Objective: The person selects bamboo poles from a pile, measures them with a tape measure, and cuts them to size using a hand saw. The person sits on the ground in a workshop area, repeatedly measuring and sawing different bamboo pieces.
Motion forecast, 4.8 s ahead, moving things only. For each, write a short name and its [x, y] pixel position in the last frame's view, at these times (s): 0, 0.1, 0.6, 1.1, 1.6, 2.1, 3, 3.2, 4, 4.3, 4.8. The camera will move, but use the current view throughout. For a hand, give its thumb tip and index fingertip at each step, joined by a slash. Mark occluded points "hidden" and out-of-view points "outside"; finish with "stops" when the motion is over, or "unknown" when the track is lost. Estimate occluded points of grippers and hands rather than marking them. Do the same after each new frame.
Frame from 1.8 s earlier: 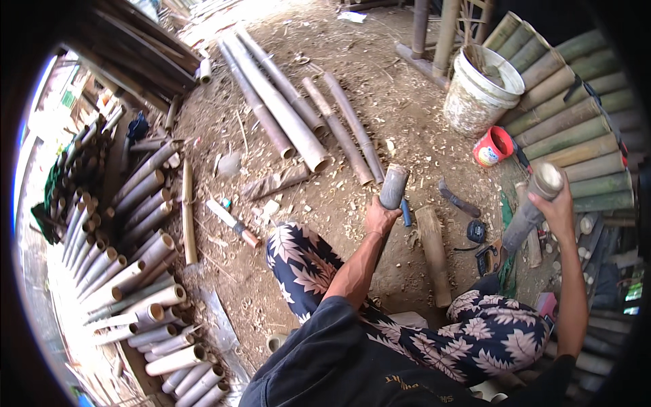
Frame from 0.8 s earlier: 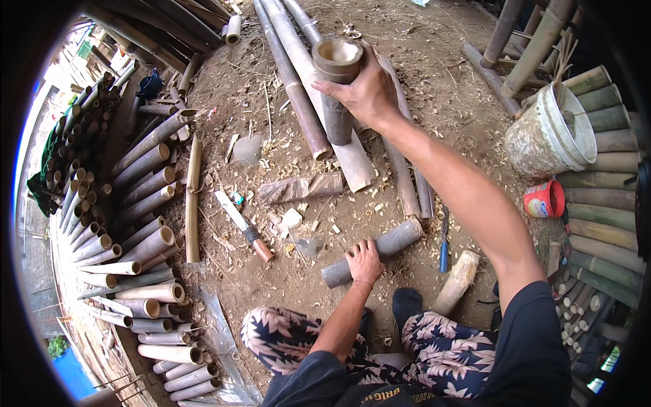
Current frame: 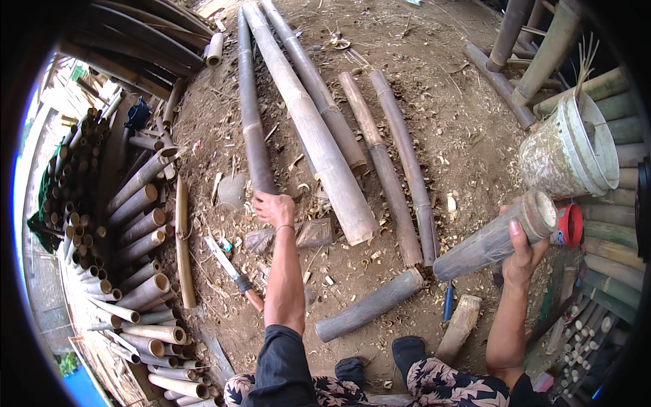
short gray-brown bamboo tube: [369, 304] [369, 304] [369, 304] [369, 304] [369, 304] [369, 304] [369, 297] [410, 288] [435, 279] stops
short dark gray bamboo tube: [493, 240] [500, 241] [504, 232] [517, 219] [390, 192] [442, 185] [264, 341] [271, 336] [277, 345] [329, 335] [327, 335]
long slim dark bamboo pole: [250, 110] [244, 116] [250, 124] stops
long brown bamboo pole: [315, 86] [315, 86] [315, 86] [326, 107] [379, 242] [362, 180] [351, 141] stops
brown wooden block: [300, 235] [300, 235] [300, 235] [300, 235] [300, 235] [300, 235] [300, 235] [300, 235] [328, 289] [356, 324] [356, 324]
left hand: [276, 200]/[254, 192] [278, 183]/[257, 178] [359, 161]/[346, 145] [352, 200]/[345, 193] [398, 353]/[385, 331] [387, 328]/[379, 307] [276, 345]/[260, 319] [281, 352]/[258, 338] [287, 353]/[269, 336] [336, 342]/[322, 318] [289, 365]/[278, 341]
right hand: [516, 226]/[526, 197] [522, 229]/[534, 202] [523, 225]/[537, 196] [529, 210]/[547, 176] [331, 190]/[398, 115] [451, 139]/[465, 110] [400, 285]/[382, 271] [448, 270]/[442, 254] [350, 322]/[365, 293] [395, 342]/[400, 325] [497, 322]/[511, 301]

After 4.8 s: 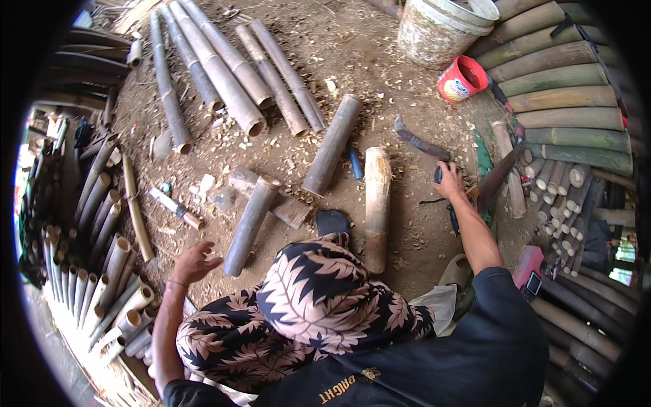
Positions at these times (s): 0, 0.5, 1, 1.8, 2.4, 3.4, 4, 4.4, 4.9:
black tape measure: [440, 175] [345, 210] [292, 228] [285, 166] [286, 170] [371, 78] [358, 86] [361, 87] [386, 158]
left hand: [222, 261]/[212, 244] [324, 206]/[335, 206] [286, 232]/[292, 232] [238, 266]/[242, 264] [240, 273]/[239, 270] [305, 205]/[306, 206] [318, 189]/[318, 192] [319, 188]/[315, 190] [309, 184]/[314, 184]
right hand: [435, 187]/[441, 163] [349, 213]/[338, 193] [292, 246]/[284, 227] [288, 175]/[276, 163] [286, 179]/[268, 168] [386, 82]/[378, 67] [368, 93]/[357, 80] [372, 91]/[359, 80] [387, 166]/[391, 157]

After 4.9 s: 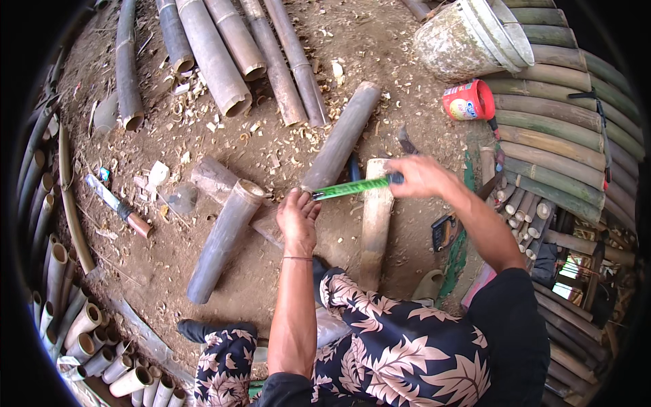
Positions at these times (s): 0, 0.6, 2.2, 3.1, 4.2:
short gray-brown bamboo tube: [342, 138] [342, 138] [187, 235] [160, 286] [160, 286]
black tape measure: [395, 178] [315, 263] [344, 231] [306, 273] [272, 178]
left hand: [295, 191]/[297, 188] [300, 276]/[297, 271] [196, 277]/[157, 248] [286, 282]/[283, 279] [211, 221]/[207, 213]
right hand: [396, 188]/[399, 176] [314, 285]/[296, 254] [341, 248]/[337, 213] [301, 304]/[283, 270] [275, 196]/[254, 173]

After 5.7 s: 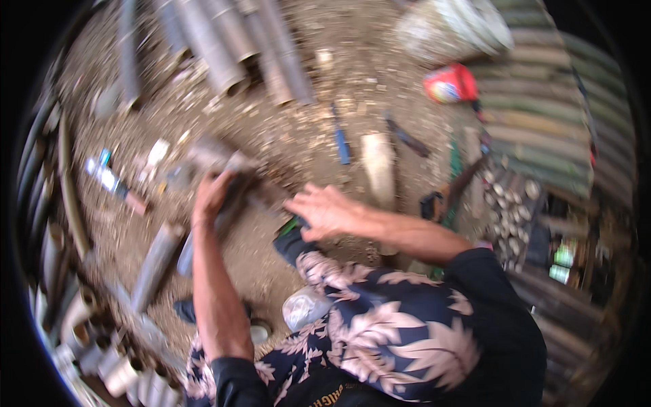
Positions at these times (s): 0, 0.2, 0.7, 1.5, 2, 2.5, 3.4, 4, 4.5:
short dark gray bamboo tube: [219, 209] [216, 209] [218, 210] [221, 207] [217, 203] [227, 200] [230, 200] [226, 205] [227, 206]
black tape measure: [298, 221] [322, 222] [361, 224] stops
hand saw with wooden handle: [458, 185] [458, 185] [444, 195] [321, 215] [314, 131] [315, 170] [280, 175] [325, 217] [344, 231]
left hand: [229, 171]/[223, 175] [211, 180]/[215, 178] [210, 172]/[217, 172] [226, 172]/[236, 166] [249, 187]/[222, 167] [262, 183]/[238, 159] [254, 167]/[236, 172] [253, 172]/[233, 171] [255, 187]/[233, 170]
right hand: [307, 231]/[290, 198] [328, 219]/[329, 186] [442, 199]/[463, 190] [395, 292]/[388, 265] [370, 245]/[374, 201] [378, 259]/[382, 224] [329, 246]/[325, 215] [364, 281]/[362, 251] [394, 299]/[386, 273]

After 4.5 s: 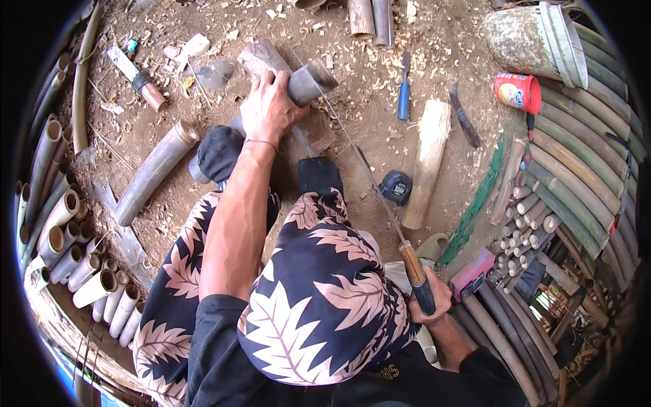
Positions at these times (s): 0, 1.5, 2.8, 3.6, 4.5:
short dark gray bamboo tube: [267, 114] [278, 107] [272, 111] [265, 110] [264, 112]
hand saw with wooden handle: [374, 188] [336, 102] [359, 148] [375, 180] [371, 174]
right hand: [413, 279]/[418, 249] [378, 199]/[385, 163] [395, 233]/[404, 195] [418, 267]/[421, 232] [412, 252]/[418, 220]

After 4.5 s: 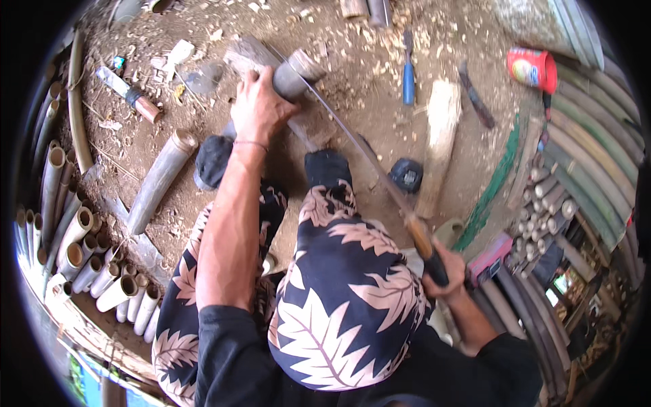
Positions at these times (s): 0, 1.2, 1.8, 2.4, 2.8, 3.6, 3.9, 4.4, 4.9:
short gray-brown bamboo tube: [160, 180] [160, 180] [160, 180] [160, 180] [160, 180] [160, 180] [160, 180] [171, 162] [260, 114]
short dark gray bamboo tube: [260, 110] [269, 103] [266, 103] [271, 99] [275, 99] [265, 110] [249, 114] [265, 122] [329, 196]
hand saw with wooden handle: [376, 168] [316, 89] [368, 148] [332, 97] [339, 111] [316, 42] stops
small bamboo end piece: hidden hidden hidden [311, 66] [307, 64] [485, 86] hidden hidden hidden
left hand: [295, 104]/[274, 71] [307, 103]/[282, 69] [297, 100]/[267, 69] [289, 90]/[255, 64] [322, 73]/[312, 61] [355, 92]/[328, 83] [203, 137]/[187, 129] [169, 186]/[153, 164] [253, 142]/[250, 99]
right hand: [421, 248]/[427, 216] [372, 175]/[380, 136] [416, 237]/[424, 204] [387, 178]/[392, 145] [393, 197]/[397, 163] [503, 99]/[498, 82] [584, 50]/[585, 42] [299, 118]/[263, 96] [366, 187]/[351, 163]

